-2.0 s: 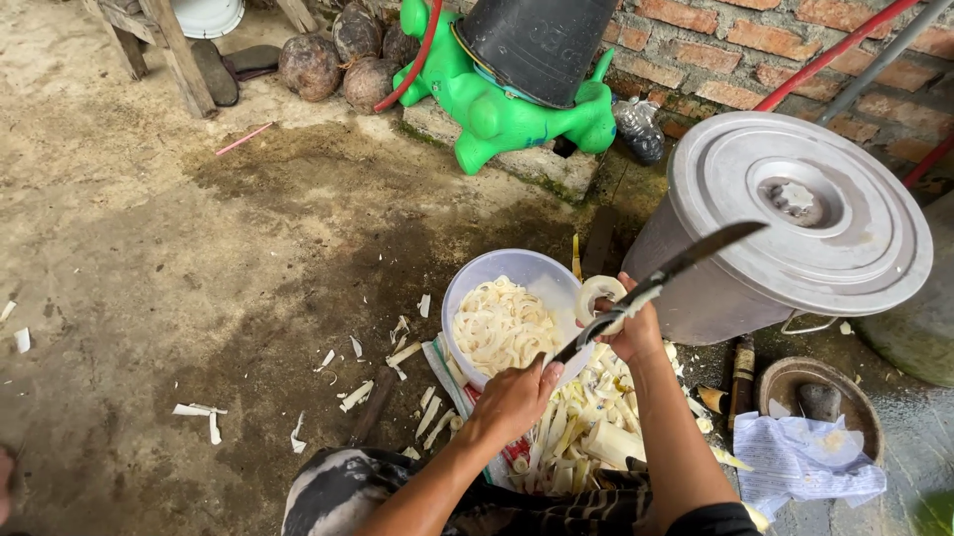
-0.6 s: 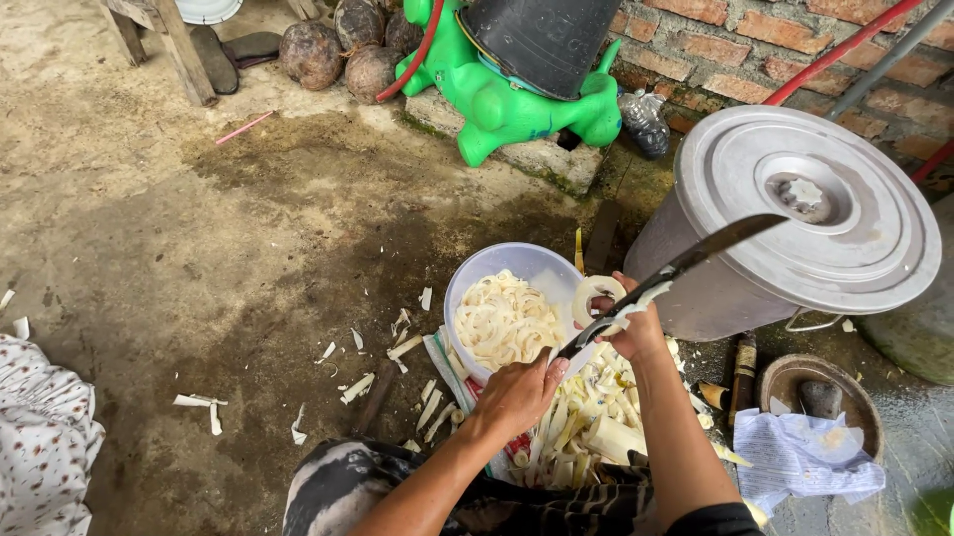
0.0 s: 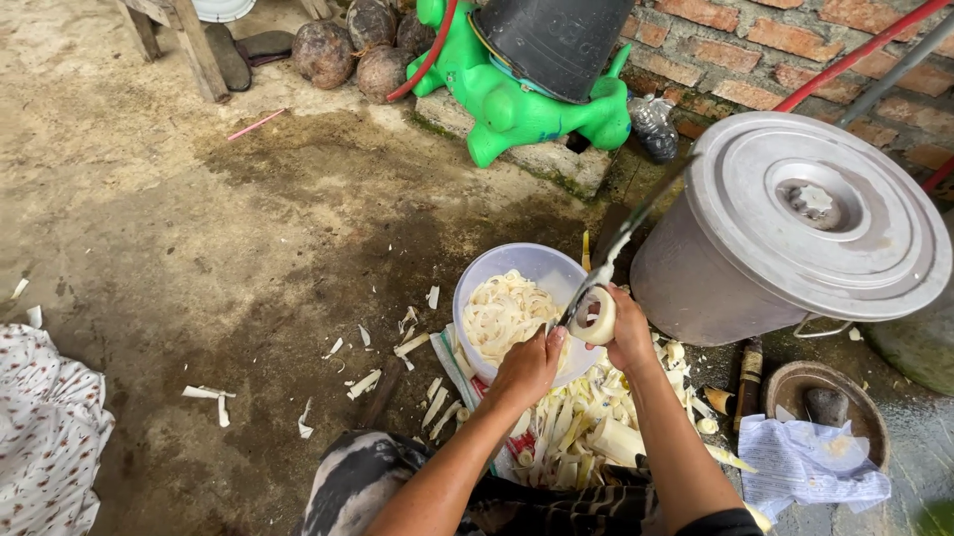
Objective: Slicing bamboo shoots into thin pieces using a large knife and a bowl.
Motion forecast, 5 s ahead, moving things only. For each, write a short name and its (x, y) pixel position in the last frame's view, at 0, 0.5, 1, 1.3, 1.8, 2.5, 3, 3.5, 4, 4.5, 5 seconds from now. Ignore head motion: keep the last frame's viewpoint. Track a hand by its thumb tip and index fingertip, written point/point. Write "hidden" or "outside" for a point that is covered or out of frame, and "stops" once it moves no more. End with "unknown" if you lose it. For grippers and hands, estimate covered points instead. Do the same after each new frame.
large machete knife: (605, 268) (642, 301) (619, 269) (573, 253) (625, 279) (612, 268) (611, 276) (632, 275) (574, 251) (644, 287) (614, 265)
hollow white bamboo shoot piece: (593, 314) (635, 288) (600, 312) (580, 330) (621, 290) (596, 317) (614, 292) (615, 300) (579, 325) (623, 293) (592, 318)
left hand: (559, 326)/(553, 342) (567, 367)/(556, 383) (559, 340)/(547, 345) (540, 320)/(540, 341) (567, 355)/(558, 384) (558, 331)/(546, 341) (565, 344)/(561, 364) (567, 348)/(556, 359) (543, 316)/(542, 333) (576, 359)/(565, 370) (560, 330)/(550, 339)
right hand: (613, 284)/(592, 292) (682, 280)/(652, 268) (623, 280)/(597, 285) (586, 302)/(573, 299) (658, 273)/(636, 267) (613, 284)/(584, 293) (649, 277)/(623, 266) (650, 283)/(627, 276) (594, 296)/(571, 301) (659, 283)/(638, 270) (610, 287)/(583, 291)

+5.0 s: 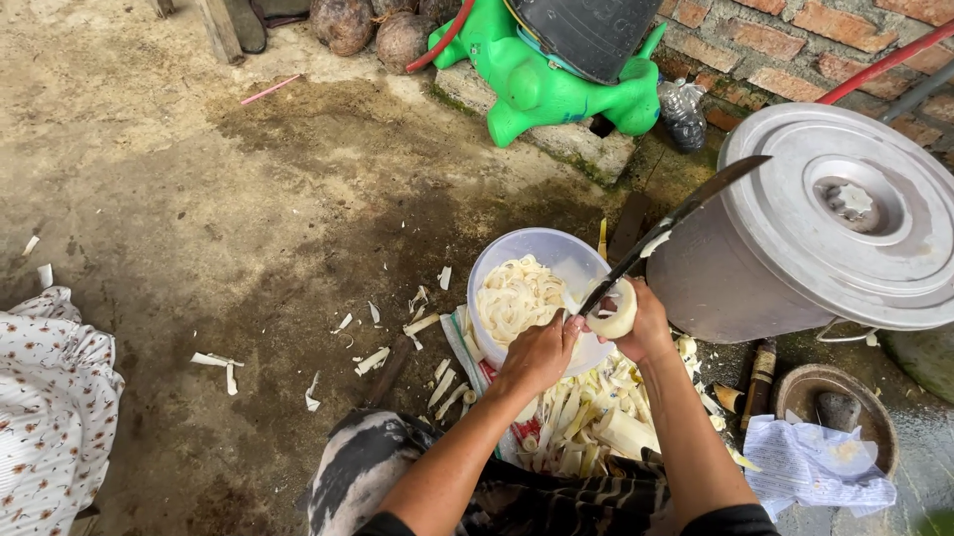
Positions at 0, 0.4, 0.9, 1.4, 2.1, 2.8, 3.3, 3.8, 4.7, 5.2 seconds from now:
large machete knife: (637, 253) (589, 243) (585, 237) (621, 242) (622, 267) (640, 293) (634, 276) (647, 289) (643, 283) (636, 283)
hollow white bamboo shoot piece: (610, 307) (599, 312) (596, 303) (623, 290) (622, 301) (629, 291) (629, 295) (622, 292) stops
left hand: (577, 317)/(566, 325) (571, 302)/(552, 315) (589, 306)/(584, 311) (574, 306)/(568, 317) (565, 328)/(550, 341) (564, 355)/(548, 347) (566, 338)/(553, 353) (571, 354)/(555, 352) (566, 352)/(554, 351) (565, 341)/(553, 358)
right hand: (631, 276)/(602, 279) (622, 286)/(591, 288) (602, 290)/(586, 270) (659, 265)/(625, 263) (645, 272)/(611, 278) (666, 270)/(635, 266) (661, 274)/(636, 268) (660, 276)/(641, 267) (649, 274)/(629, 268) (657, 272)/(632, 272)

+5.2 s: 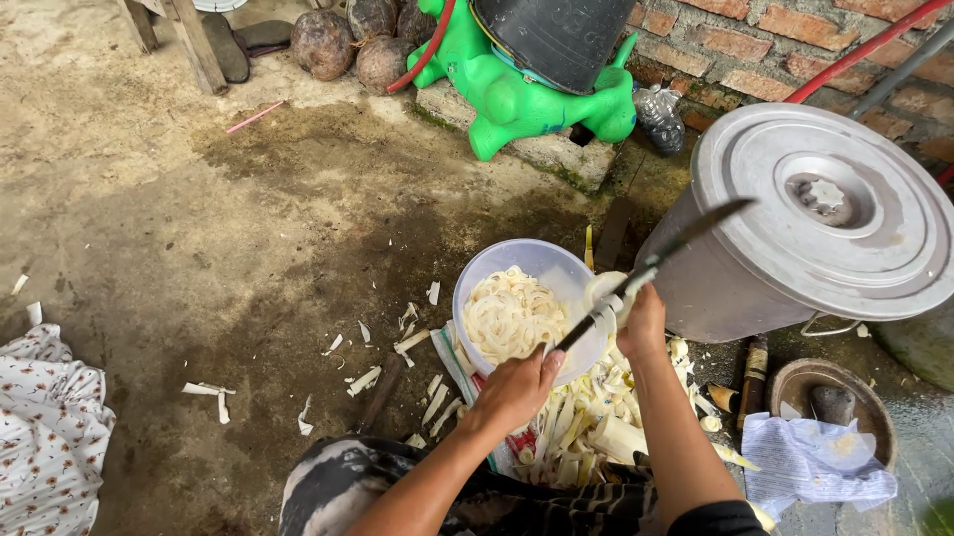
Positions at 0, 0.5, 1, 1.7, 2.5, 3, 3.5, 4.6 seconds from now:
large machete knife: (622, 289) (591, 278) (637, 298) (554, 268) (608, 281) (610, 281) (632, 281) (635, 285)
left hand: (554, 350)/(545, 367) (553, 333)/(545, 326) (560, 362)/(549, 367) (535, 314)/(538, 345) (563, 346)/(557, 374) (552, 346)/(535, 346) (567, 348)/(554, 355) (558, 350)/(547, 364)
right hand: (644, 276)/(619, 278) (617, 279)/(596, 282) (633, 272)/(615, 277) (610, 276)/(607, 278) (654, 269)/(627, 270) (642, 275)/(618, 274) (660, 272)/(634, 265) (643, 275)/(616, 271)

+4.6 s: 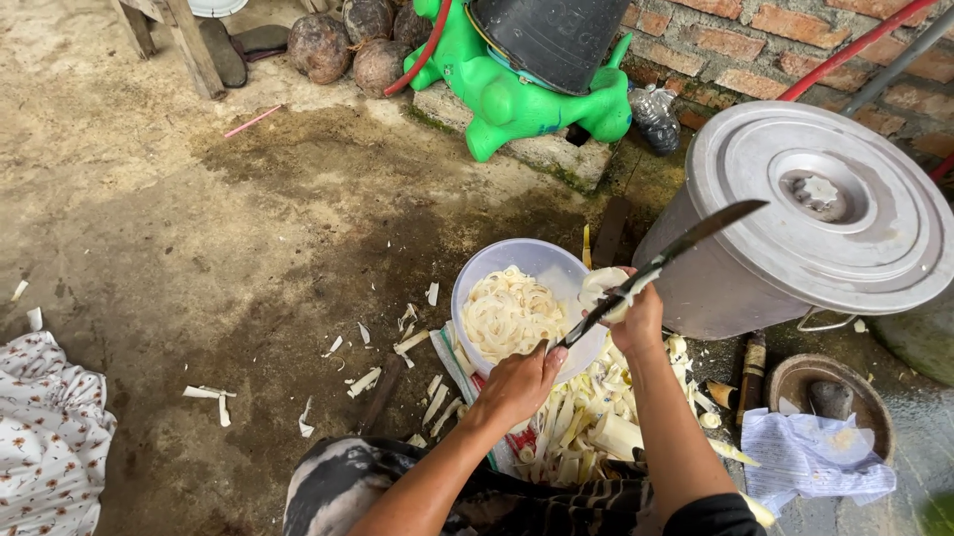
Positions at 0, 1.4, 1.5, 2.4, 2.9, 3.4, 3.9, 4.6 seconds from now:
large machete knife: (632, 283) (622, 262) (623, 271) (591, 262) (604, 269) (564, 250) (571, 262) (530, 258)
hollow white bamboo shoot piece: (607, 295) (599, 302) (602, 300) (600, 296) (600, 301) (588, 304) (576, 311) (577, 311)
left hand: (557, 349)/(546, 363) (566, 329)/(553, 336) (569, 334)/(553, 334) (547, 326)/(543, 342) (552, 340)/(540, 351) (560, 317)/(552, 334) (578, 337)/(577, 338) (547, 305)/(554, 305)
right hand: (640, 273)/(613, 270) (623, 278)/(612, 279) (633, 279)/(609, 276) (628, 272)/(600, 273) (628, 279)/(603, 276) (612, 275)/(587, 276) (586, 293)/(576, 286) (599, 311)/(595, 289)

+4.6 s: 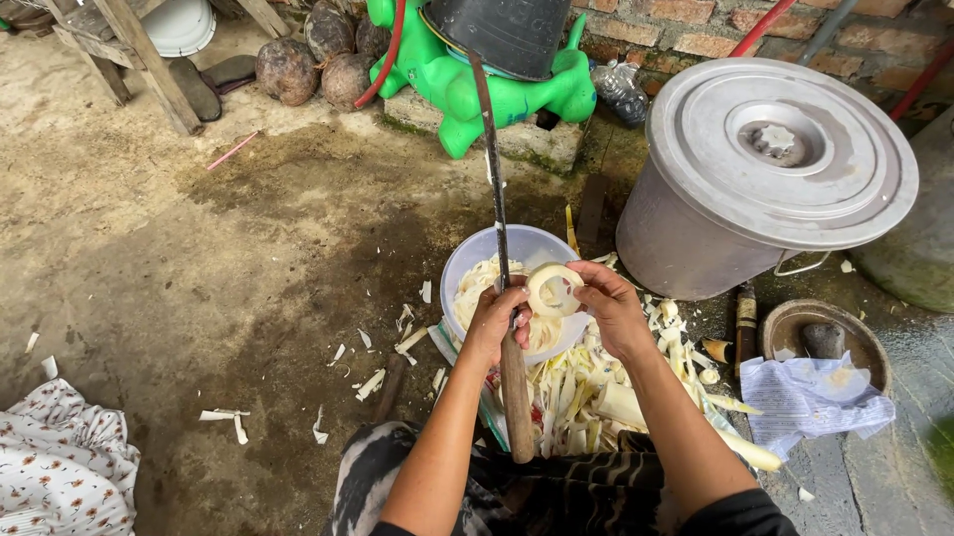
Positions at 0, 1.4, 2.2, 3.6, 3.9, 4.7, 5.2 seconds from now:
large machete knife: (502, 246) (605, 280) (591, 273) (545, 233) (571, 243) (538, 239) (593, 265)
hollow white bamboo shoot piece: (555, 290) (599, 278) (603, 273) (561, 303) (590, 277) (565, 294) (595, 274)
left hand: (524, 289)/(531, 288) (545, 352)/(539, 362) (546, 347)/(546, 374) (553, 297)/(540, 296) (536, 317)/(534, 327) (521, 296)/(521, 313) (543, 336)/(538, 357)
right hand: (576, 288)/(569, 268) (635, 255)/(610, 251) (632, 251)/(605, 248) (578, 269)/(546, 273) (621, 249)/(585, 250) (592, 268)/(562, 269) (626, 256)/(606, 258)

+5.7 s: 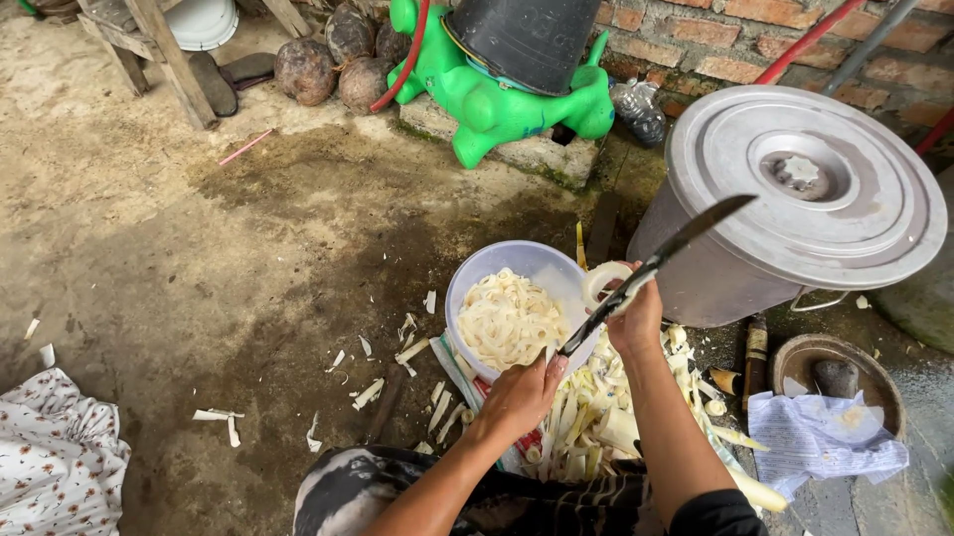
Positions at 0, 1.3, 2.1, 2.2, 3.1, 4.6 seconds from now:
large machete knife: (625, 290) (629, 283) (626, 291) (627, 296) (595, 272) (620, 286)
left hand: (557, 356)/(550, 374) (561, 351)/(551, 367) (559, 355)/(550, 375) (557, 360)/(548, 376) (556, 331)/(554, 356) (554, 351)/(546, 363)

